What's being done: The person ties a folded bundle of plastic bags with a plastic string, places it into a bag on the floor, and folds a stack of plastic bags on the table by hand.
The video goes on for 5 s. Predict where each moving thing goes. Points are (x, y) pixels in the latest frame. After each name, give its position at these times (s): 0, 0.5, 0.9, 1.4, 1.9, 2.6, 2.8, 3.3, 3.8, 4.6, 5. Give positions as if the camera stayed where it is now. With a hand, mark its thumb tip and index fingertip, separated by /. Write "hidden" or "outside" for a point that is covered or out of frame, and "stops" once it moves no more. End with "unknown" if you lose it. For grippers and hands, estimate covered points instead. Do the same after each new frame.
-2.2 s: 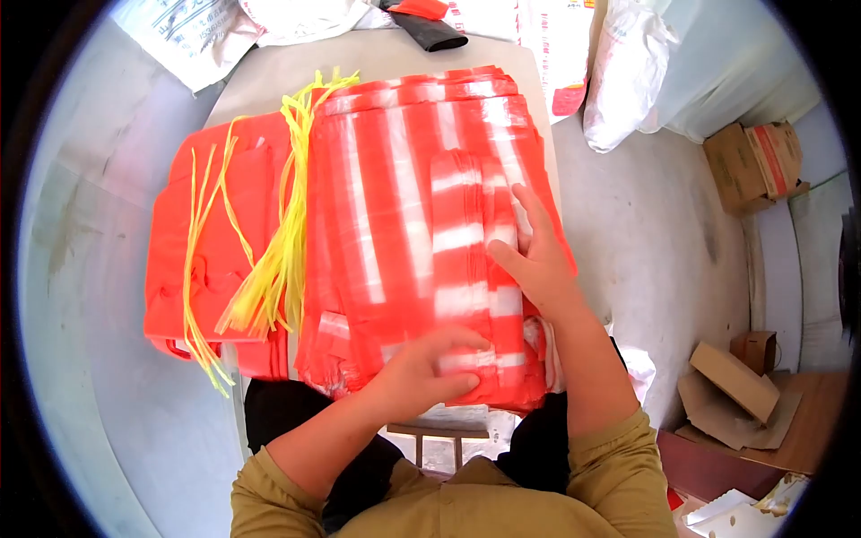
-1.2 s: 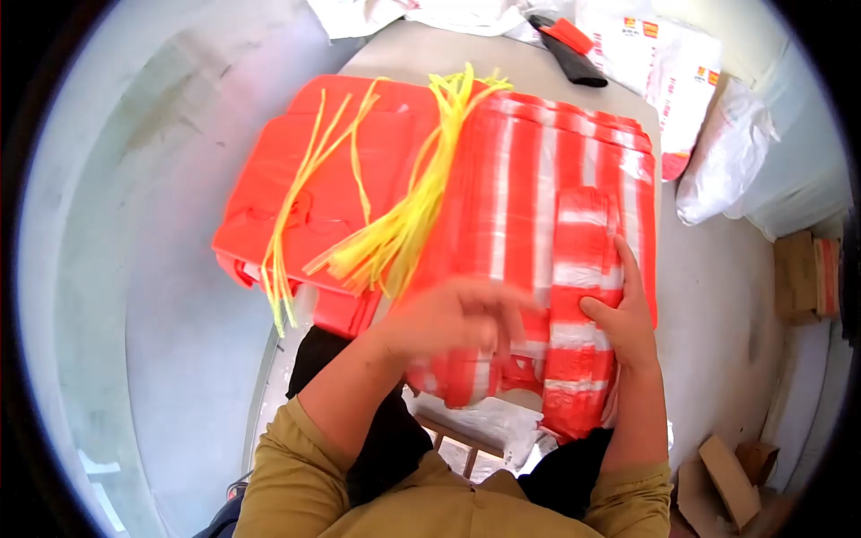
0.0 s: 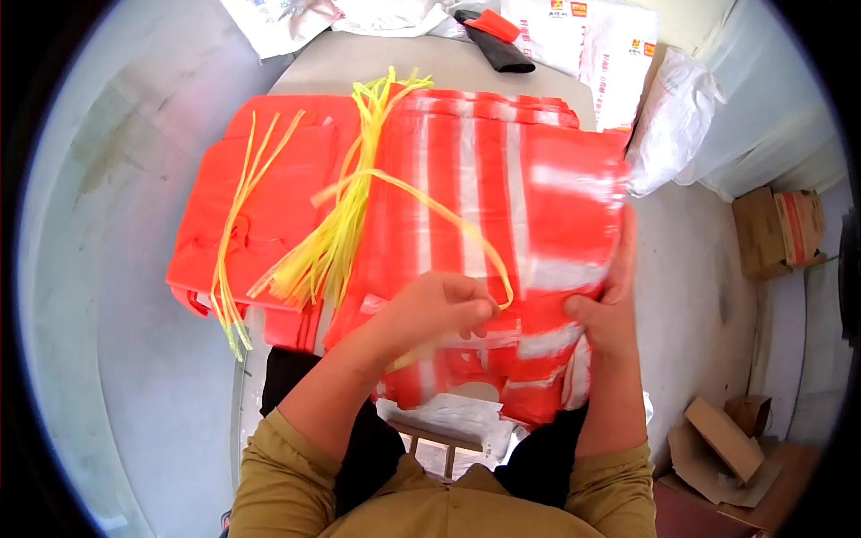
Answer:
folded bundle of red and white striped plastic bags: (565, 276) (492, 294) (461, 280) (461, 280) (460, 283) (455, 294) (458, 291) (459, 300) (459, 297) (459, 296) (479, 304)
yellow plastic string: (474, 235) (424, 198) (540, 283) (535, 285) (500, 268) (445, 257) (438, 273) (469, 284) (465, 274) (455, 282) (494, 297)
left hand: (491, 313)/(493, 307) (478, 304)/(485, 276) (453, 269)/(449, 248) (429, 260)/(412, 226) (428, 276)/(434, 269) (435, 296)/(436, 287) (456, 318)/(458, 295) (451, 294)/(444, 275) (451, 279)/(445, 277) (423, 272)/(416, 268) (452, 288)/(444, 285)
right hand: (565, 295)/(612, 202) (527, 278)/(533, 215) (550, 288)/(555, 278) (560, 284)/(566, 297) (512, 287)/(494, 265) (468, 293)/(456, 263) (454, 300)/(442, 278) (458, 288)/(453, 276) (478, 282)/(467, 269) (484, 285)/(487, 280) (474, 297)/(483, 301)

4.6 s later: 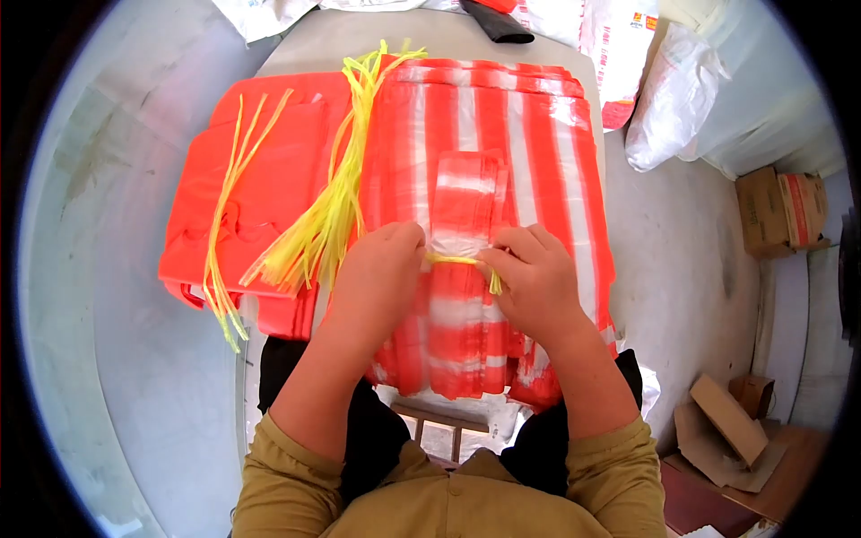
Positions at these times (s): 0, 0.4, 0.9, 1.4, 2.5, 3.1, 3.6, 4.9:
folded bundle of red and white striped plastic bags: (461, 274) (484, 283) (494, 287) (490, 287) (488, 291) (488, 289) (501, 286) (511, 276)
yellow plastic string: (457, 260) (500, 275) (473, 275) (495, 272) (477, 271) (479, 271) (485, 278) (509, 264)
left hand: (423, 250)/(414, 245) (454, 266)/(446, 264) (469, 294)/(462, 296) (473, 272)/(483, 249) (467, 267)/(464, 260) (455, 255)/(451, 254) (478, 290)/(469, 271) (488, 273)/(498, 264)
right hand: (488, 262)/(491, 257) (478, 276)/(488, 280) (479, 280)/(477, 268) (477, 275)/(475, 267) (487, 283)/(478, 265) (503, 290)/(501, 284) (537, 266)/(546, 211) (547, 247)/(564, 203)

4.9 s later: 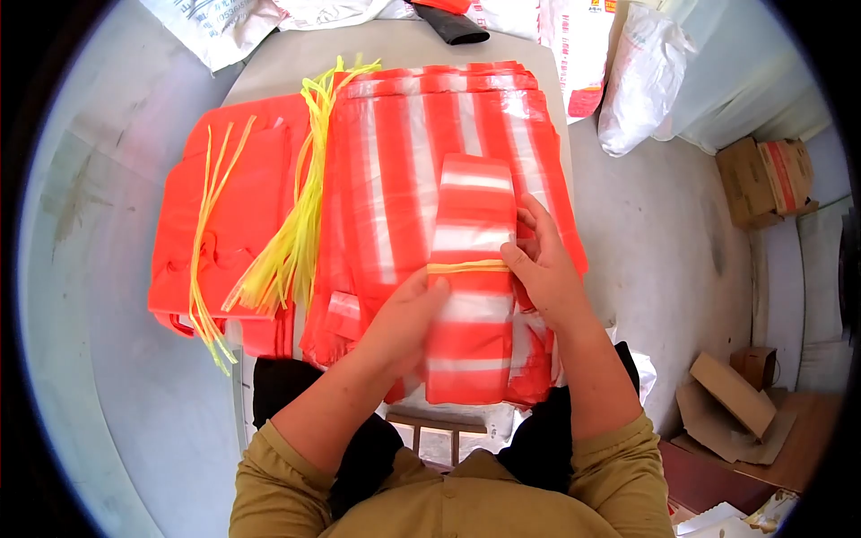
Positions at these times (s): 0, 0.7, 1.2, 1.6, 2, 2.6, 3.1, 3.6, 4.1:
folded bundle of red and white striped plastic bags: (472, 278) (473, 277) (472, 271) (472, 269) (473, 270) (476, 264) (505, 250) (505, 245) (565, 233)
yellow plastic string: (470, 266) (465, 263) (453, 254) (437, 253) (454, 256) (476, 242) (504, 228) (505, 229) (568, 208)
left hand: (447, 277)/(461, 267) (449, 273)/(458, 259) (474, 310)/(458, 276) (476, 304)/(472, 269) (467, 311)/(462, 275) (474, 299)/(468, 266) (502, 342)/(502, 306) (398, 272)/(439, 245) (423, 267)/(418, 218)
right hand: (505, 245)/(522, 198) (499, 256)/(513, 216) (486, 283)/(475, 237) (451, 307)/(443, 250) (460, 264)/(447, 228) (523, 246)/(533, 207) (520, 265)/(526, 211) (518, 263)/(523, 213) (583, 246)/(591, 194)

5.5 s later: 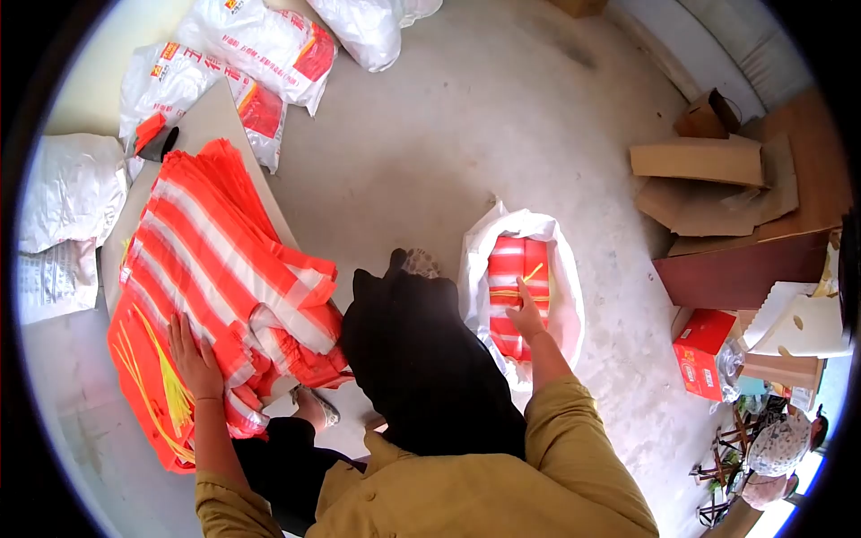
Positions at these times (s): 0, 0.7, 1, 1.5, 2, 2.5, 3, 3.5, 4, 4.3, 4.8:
folded bundle of red and white striped plastic bags: (509, 296) (505, 292) (503, 293) (502, 297) (499, 292) (498, 288) (490, 295) hidden hidden hidden hidden
right hand: (507, 311)/(515, 280) (495, 329)/(494, 308) (485, 332)/(482, 322) (486, 337)/(483, 335) (495, 309)/(494, 284) (489, 312)/(489, 295) (484, 274)/(481, 264) (329, 362)/(317, 344) (314, 348)/(316, 331) (319, 345)/(322, 329) (324, 344)/(325, 328)

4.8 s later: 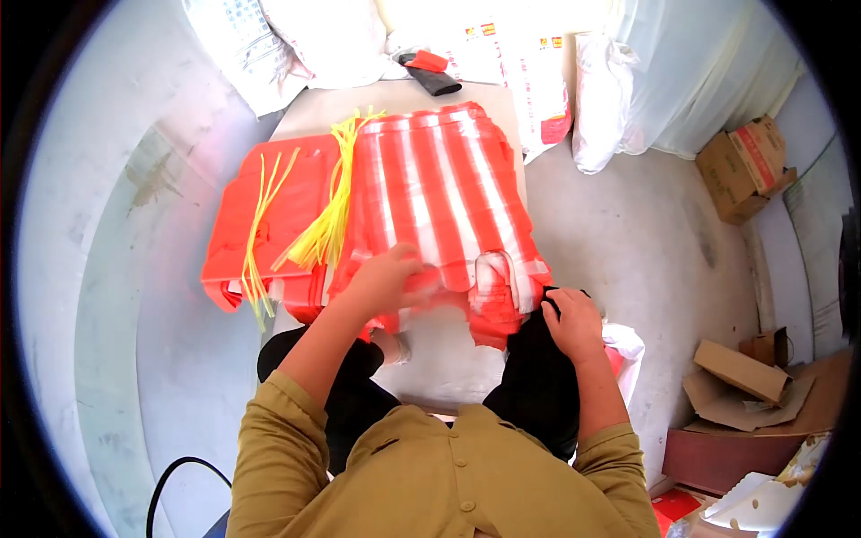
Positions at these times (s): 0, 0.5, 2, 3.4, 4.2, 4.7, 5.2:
left hand: (428, 301)/(420, 270) (383, 258)/(388, 245) (414, 259)/(434, 222) (470, 371)/(498, 331) (463, 421)/(469, 405) (426, 444)/(432, 441) (410, 456)/(417, 450)
right hand: (547, 304)/(551, 297) (549, 305)/(553, 297) (563, 306)/(567, 299) (564, 306)/(568, 303) (574, 314)/(577, 312) (447, 432)/(441, 427) (471, 454)/(470, 448)

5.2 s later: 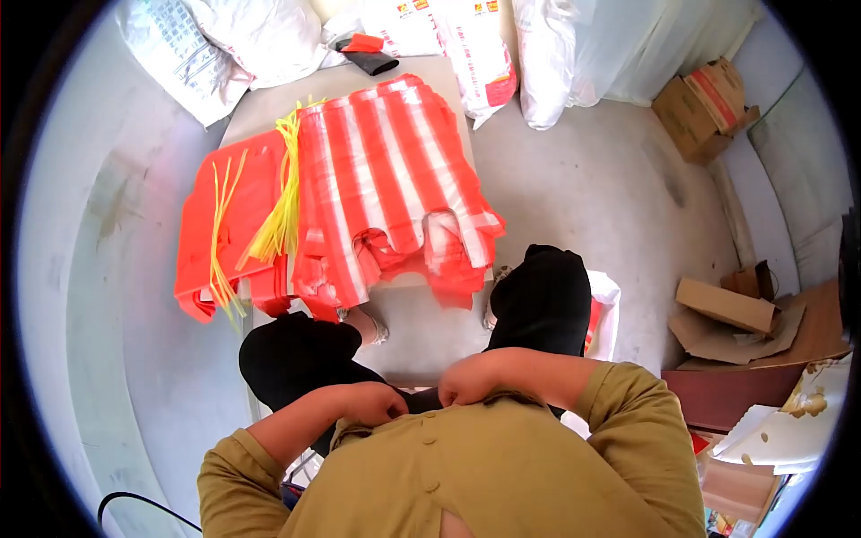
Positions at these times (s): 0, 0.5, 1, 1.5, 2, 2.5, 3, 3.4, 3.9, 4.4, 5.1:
left hand: (396, 429)/(403, 422) (399, 425)/(398, 417) (390, 417)/(391, 411) (387, 421)/(391, 420) (393, 404)/(386, 402) (412, 383)/(413, 375) (414, 381)/(417, 374) (429, 387)/(429, 382) (363, 363)/(357, 365) (281, 317)/(275, 323) (264, 328)/(260, 334)
right hand: (455, 417)/(455, 412) (452, 416)/(456, 410) (443, 403)/(445, 401) (434, 406)/(438, 405) (439, 383)/(445, 381) (491, 230)/(497, 218) (499, 253)/(494, 236) (476, 252)/(470, 245) (535, 242)/(534, 240) (520, 250)/(524, 249) (507, 228)/(511, 228)

